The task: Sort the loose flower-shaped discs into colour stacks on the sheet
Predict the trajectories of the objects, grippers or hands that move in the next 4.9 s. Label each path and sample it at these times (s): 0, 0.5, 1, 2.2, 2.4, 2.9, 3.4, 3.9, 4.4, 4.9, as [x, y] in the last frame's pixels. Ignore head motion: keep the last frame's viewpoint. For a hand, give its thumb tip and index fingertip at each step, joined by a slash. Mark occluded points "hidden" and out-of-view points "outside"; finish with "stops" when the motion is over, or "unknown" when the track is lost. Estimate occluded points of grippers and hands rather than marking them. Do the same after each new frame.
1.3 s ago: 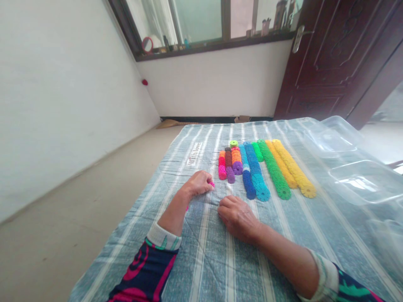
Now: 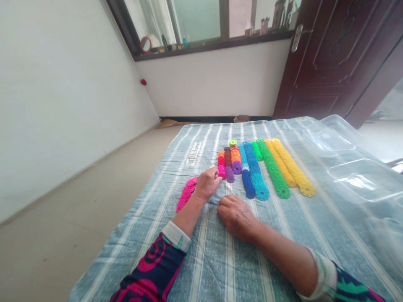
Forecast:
pink flower-shaped disc: hidden hidden [195, 183] [195, 181] [208, 175] [221, 176] stops
left hand: [219, 178]/[218, 179] [212, 172]/[211, 172] [194, 187]/[194, 184] [196, 180]/[195, 181] [209, 175]/[207, 178] [219, 176]/[222, 178] [219, 178]/[219, 179] [203, 172]/[204, 174] [193, 184]/[192, 184] [193, 177]/[194, 178]

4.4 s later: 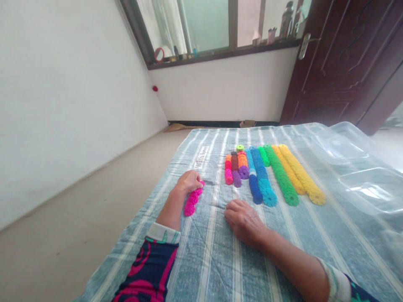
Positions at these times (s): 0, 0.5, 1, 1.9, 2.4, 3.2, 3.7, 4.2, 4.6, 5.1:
pink flower-shaped disc: [201, 183] [201, 181] [229, 181] [229, 181] hidden hidden hidden hidden hidden hidden
pink flower-shaped disc: hidden hidden hidden [202, 181] [229, 181] stops
pink flower-shaped disc: hidden hidden hidden hidden hidden hidden hidden [198, 192] [199, 191] [216, 182]
left hand: [201, 186]/[200, 186] [201, 179]/[202, 180] [226, 181]/[230, 181] [200, 186]/[202, 186] [224, 181]/[229, 180] [226, 182]/[225, 183] [219, 176]/[218, 178] [197, 193]/[196, 192] [199, 188]/[200, 189] [216, 180]/[218, 184]

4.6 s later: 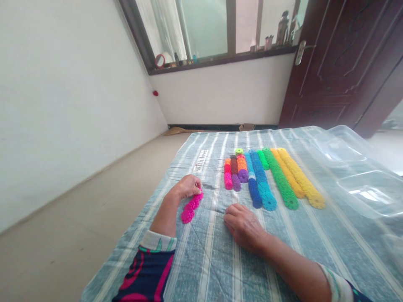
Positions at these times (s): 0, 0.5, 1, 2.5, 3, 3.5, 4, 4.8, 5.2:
pink flower-shaped disc: [199, 195] [216, 186] [229, 186] [229, 186] hidden hidden hidden hidden hidden
pink flower-shaped disc: hidden hidden hidden [219, 187] [230, 186] stops
left hand: [199, 193]/[201, 193] [216, 185]/[218, 188] [227, 185]/[232, 186] [220, 188]/[219, 190] [228, 185]/[232, 187] [225, 187]/[226, 187] [222, 184]/[222, 184] [203, 194]/[203, 193] [203, 191]/[205, 189]

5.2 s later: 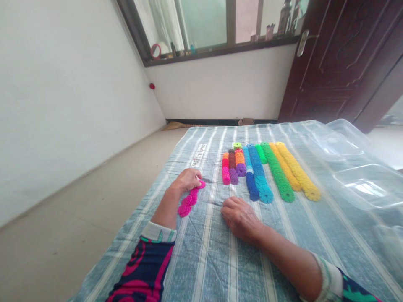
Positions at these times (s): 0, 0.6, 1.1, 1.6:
pink flower-shaped disc: [201, 184] [204, 181] [226, 180] [227, 182]
left hand: [200, 185]/[202, 183] [204, 180]/[205, 182] [224, 180]/[227, 183] [223, 179]/[226, 181]

